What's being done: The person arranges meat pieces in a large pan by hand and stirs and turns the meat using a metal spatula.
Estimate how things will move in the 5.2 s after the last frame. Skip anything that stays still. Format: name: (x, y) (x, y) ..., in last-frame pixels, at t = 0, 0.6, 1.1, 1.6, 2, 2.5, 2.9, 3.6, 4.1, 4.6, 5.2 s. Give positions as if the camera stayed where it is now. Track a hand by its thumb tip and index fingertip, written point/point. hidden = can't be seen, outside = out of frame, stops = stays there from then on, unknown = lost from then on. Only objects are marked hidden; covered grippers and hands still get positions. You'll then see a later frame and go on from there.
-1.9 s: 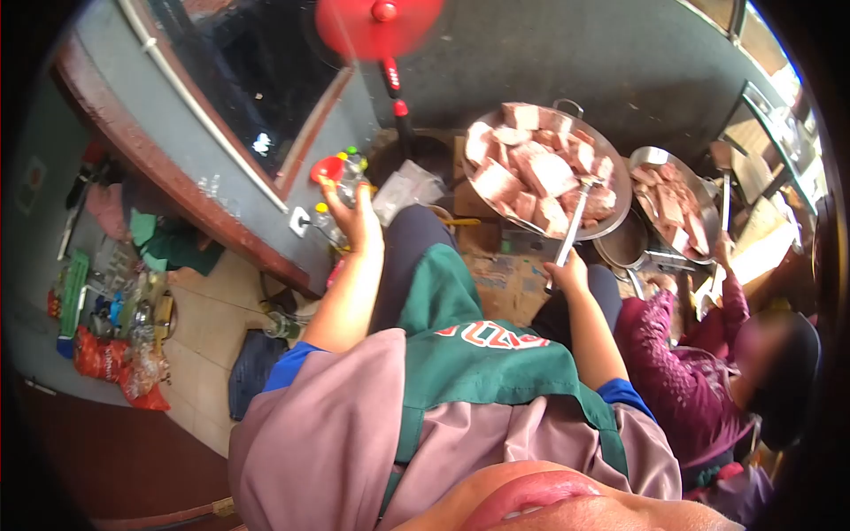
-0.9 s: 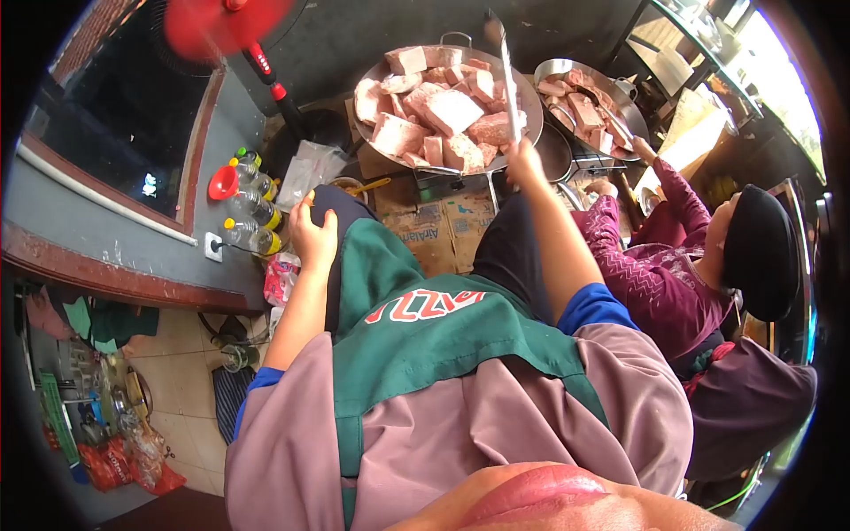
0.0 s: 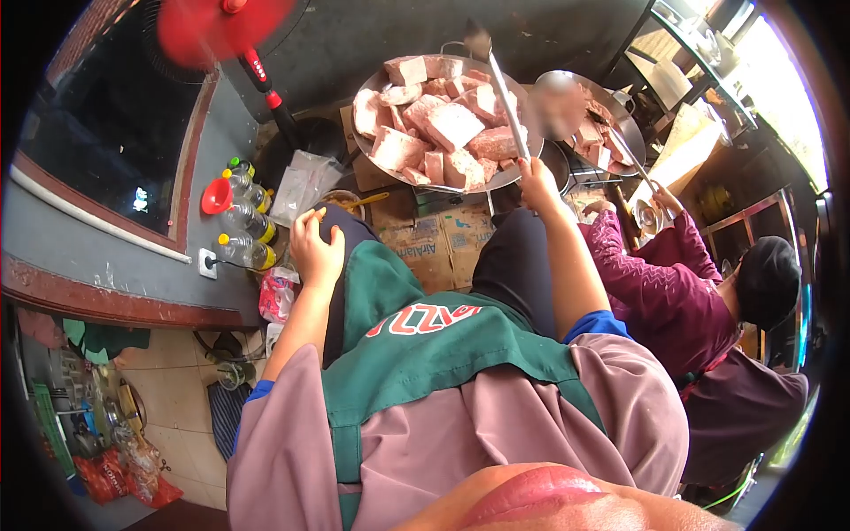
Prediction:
long metal spatula: (506, 104) (517, 93) (521, 119) (517, 122) (519, 116) (521, 109) (521, 135) (515, 130) (521, 123) (523, 121) (502, 150)
right hand: (519, 161)/(523, 167) (514, 167)/(522, 172) (519, 191)/(527, 197) (519, 198)/(528, 205) (524, 190)/(531, 194) (522, 183)/(528, 193) (526, 187)/(525, 201) (515, 194)/(525, 200) (518, 194)/(526, 201) (517, 194)/(527, 199) (510, 199)/(516, 210)

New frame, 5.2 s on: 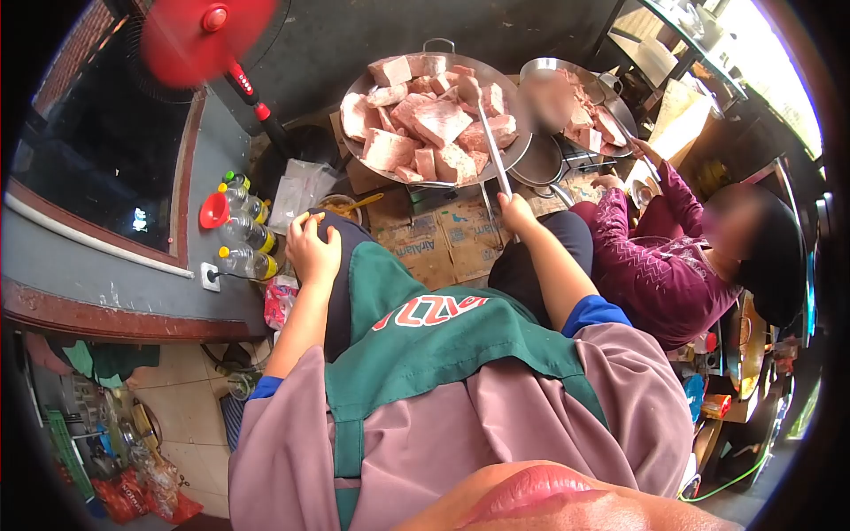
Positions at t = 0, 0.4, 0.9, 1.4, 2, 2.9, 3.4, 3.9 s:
long metal spatula: (490, 141) (506, 114) (513, 106) (506, 100) (494, 112) (505, 95) (500, 101) (503, 103)
right hand: (502, 188)/(509, 198) (507, 184)/(518, 189) (509, 186)/(519, 192) (507, 182)/(517, 188) (498, 171)/(509, 179) (504, 154)/(507, 166) stops

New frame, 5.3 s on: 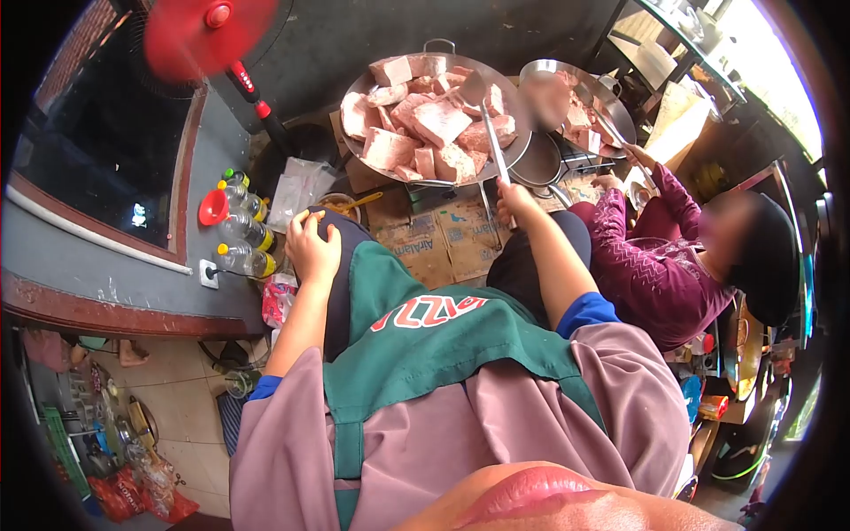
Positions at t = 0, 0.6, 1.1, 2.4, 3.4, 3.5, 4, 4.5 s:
long metal spatula: (493, 138) (499, 138) (498, 142) (514, 91) (489, 140) (497, 117) (492, 131) (491, 140)
right hand: (499, 181)/(503, 195) (506, 177)/(507, 193) (504, 184)/(507, 199) (519, 159)/(520, 173) (496, 177)/(498, 193) (507, 161)/(508, 178) (502, 166)/(502, 184) (501, 180)/(508, 190)

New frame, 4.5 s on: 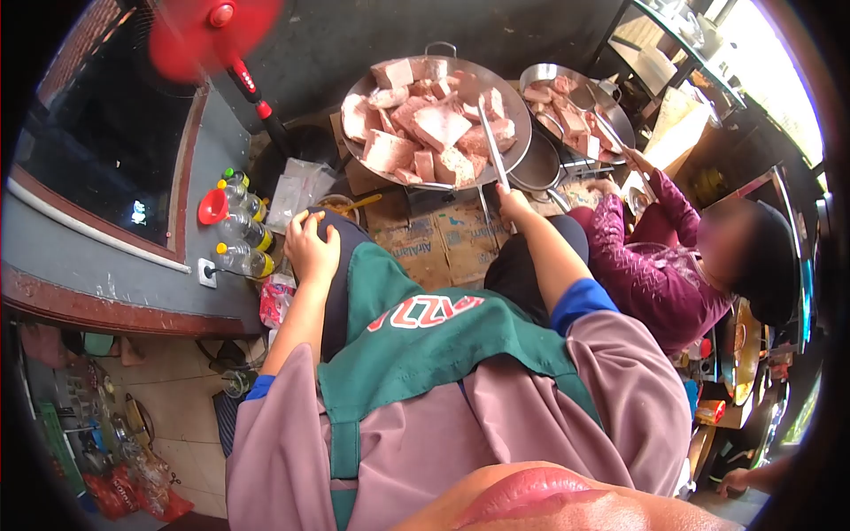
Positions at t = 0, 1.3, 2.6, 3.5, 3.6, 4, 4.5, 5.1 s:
long metal spatula: (491, 143) (498, 133) (525, 75) (488, 154) (491, 160) (488, 166) stops
left hand: (330, 230)/(321, 218) (329, 229)/(319, 217) (327, 230)/(319, 217) (330, 231)/(321, 218) (328, 231)/(319, 218) (347, 238)/(327, 211) (373, 243)/(374, 206) (378, 249)/(376, 206)
right hand: (500, 184)/(507, 194) (510, 168)/(511, 187) (530, 147)/(528, 165) (497, 200)/(506, 209) (490, 205)/(499, 216) (483, 234)/(498, 229) (481, 241)/(497, 227) (480, 241)/(495, 229)

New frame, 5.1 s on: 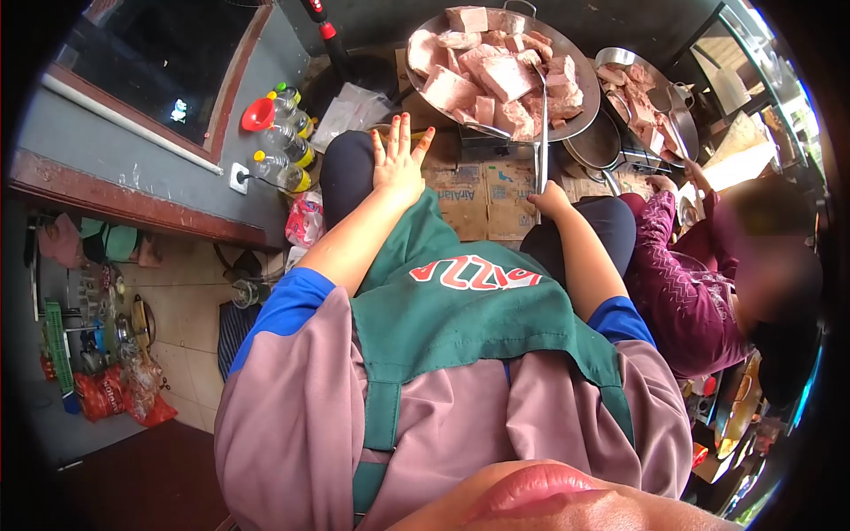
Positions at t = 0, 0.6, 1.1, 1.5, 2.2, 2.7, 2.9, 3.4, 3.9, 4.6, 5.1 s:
long metal spatula: (543, 126) (548, 129) (619, 141) (579, 139) (563, 148) (570, 158) stops
left hand: (421, 177)/(427, 133) (429, 190)/(419, 188) (482, 146)/(483, 120) (497, 145)/(496, 131) (493, 153)/(498, 128) (482, 173)/(492, 142) (466, 187)/(472, 162) (445, 200)/(447, 178) (449, 198)/(452, 178) stops
right hand: (526, 199)/(543, 190) (535, 188)/(542, 187) (685, 211)/(681, 190) (645, 196)/(642, 178) (605, 211)/(606, 195) (605, 222)/(604, 206) (601, 221)/(603, 206) (593, 223)/(596, 208) stops

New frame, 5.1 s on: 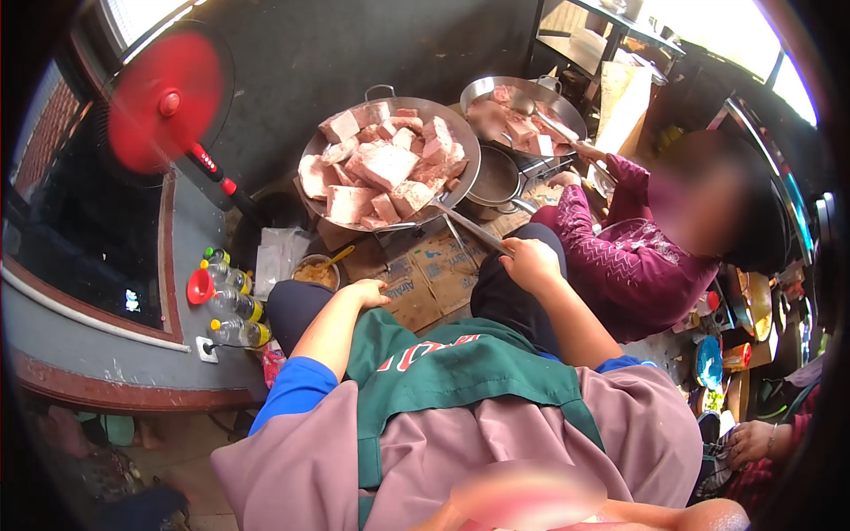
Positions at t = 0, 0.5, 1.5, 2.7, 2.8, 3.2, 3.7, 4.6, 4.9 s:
long metal spatula: (461, 220) (459, 220) (462, 206) (462, 198) (460, 198) (454, 203) (464, 211) (468, 215) (472, 214)
left hand: (389, 305)/(385, 286) (389, 304)/(386, 286) (389, 254)/(388, 243) (406, 235)/(400, 225) (406, 234)/(401, 225) (412, 228)/(409, 223) (407, 232)/(407, 225) (411, 241)/(409, 224) (410, 239)/(391, 220)
right hand: (505, 259)/(506, 247) (502, 257)/(506, 245) (516, 225)/(516, 216) (525, 206)/(528, 208) (523, 210)/(525, 210) (503, 230)/(507, 224) (504, 242)/(507, 235) (496, 240)/(500, 237) (495, 242)/(499, 239)

